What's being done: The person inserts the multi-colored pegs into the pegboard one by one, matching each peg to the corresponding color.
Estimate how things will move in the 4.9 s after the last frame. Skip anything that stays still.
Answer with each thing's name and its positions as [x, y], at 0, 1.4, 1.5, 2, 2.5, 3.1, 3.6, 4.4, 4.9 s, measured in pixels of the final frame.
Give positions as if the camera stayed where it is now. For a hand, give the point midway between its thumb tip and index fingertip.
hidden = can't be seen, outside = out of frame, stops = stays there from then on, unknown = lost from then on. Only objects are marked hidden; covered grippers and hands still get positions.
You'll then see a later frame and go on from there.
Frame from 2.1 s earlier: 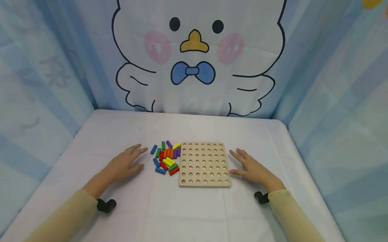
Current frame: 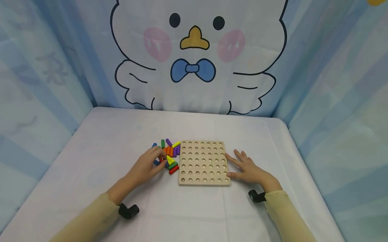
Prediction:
blue peg: [166, 165] [182, 141] stops
left hand: [169, 160] [181, 137] [181, 137] [182, 137] [186, 137] [184, 140] [169, 144] [157, 155] [155, 159]

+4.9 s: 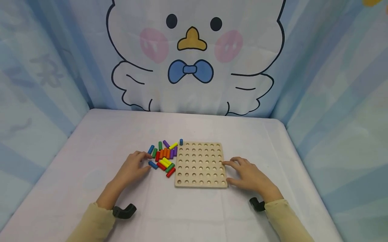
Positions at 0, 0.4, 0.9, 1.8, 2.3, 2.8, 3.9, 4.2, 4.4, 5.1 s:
blue peg: [153, 165] [153, 166] [153, 167] [155, 156] [164, 149] [173, 143] [187, 138] stops
left hand: [153, 162] [152, 163] [152, 165] [158, 152] [164, 146] [172, 141] [185, 137] [187, 138] stops

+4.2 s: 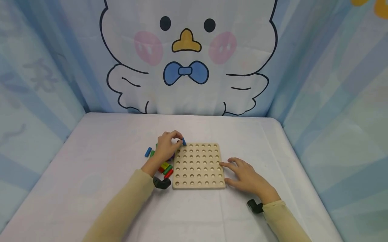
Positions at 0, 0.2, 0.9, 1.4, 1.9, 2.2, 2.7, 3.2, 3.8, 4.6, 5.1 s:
left hand: [184, 140] [184, 140] [184, 141] [186, 142] [184, 143] [179, 144] [166, 145] [153, 145] [152, 148] [152, 150] [153, 145]

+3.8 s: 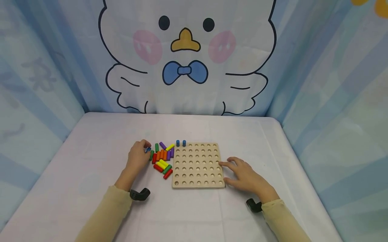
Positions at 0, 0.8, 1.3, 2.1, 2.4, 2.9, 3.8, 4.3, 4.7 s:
blue peg: [147, 150] [148, 150] [148, 146] [161, 142] [166, 140] [175, 137] [188, 141] [189, 143] [190, 144]
left hand: [152, 148] [152, 150] [152, 145] [161, 141] [165, 140] [173, 138] [186, 139] [190, 140] [192, 140]

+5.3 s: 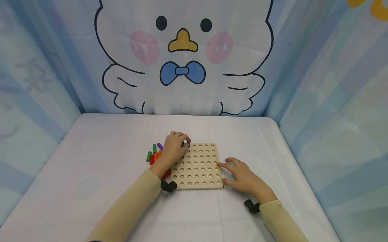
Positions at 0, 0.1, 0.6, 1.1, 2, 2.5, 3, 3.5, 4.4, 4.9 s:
red peg: [167, 175] [167, 175] [167, 175] [167, 175] [166, 176] [163, 172] [167, 163] [173, 153] [176, 150] [177, 149]
left hand: [190, 142] [189, 142] [177, 148] [170, 170] [167, 177] [166, 171] [171, 161] [175, 152] [177, 147] [178, 146]

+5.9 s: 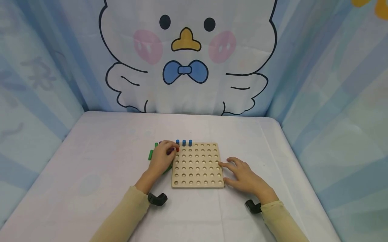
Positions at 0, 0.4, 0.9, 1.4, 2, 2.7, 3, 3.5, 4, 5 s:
red peg: [157, 167] [157, 167] [157, 167] [158, 170] [161, 174] [162, 164] [165, 160] [175, 153] [180, 149] [185, 148]
left hand: [179, 148] [170, 153] [163, 161] [160, 169] [166, 174] [168, 165] [170, 161] [177, 151] [182, 147] [186, 146]

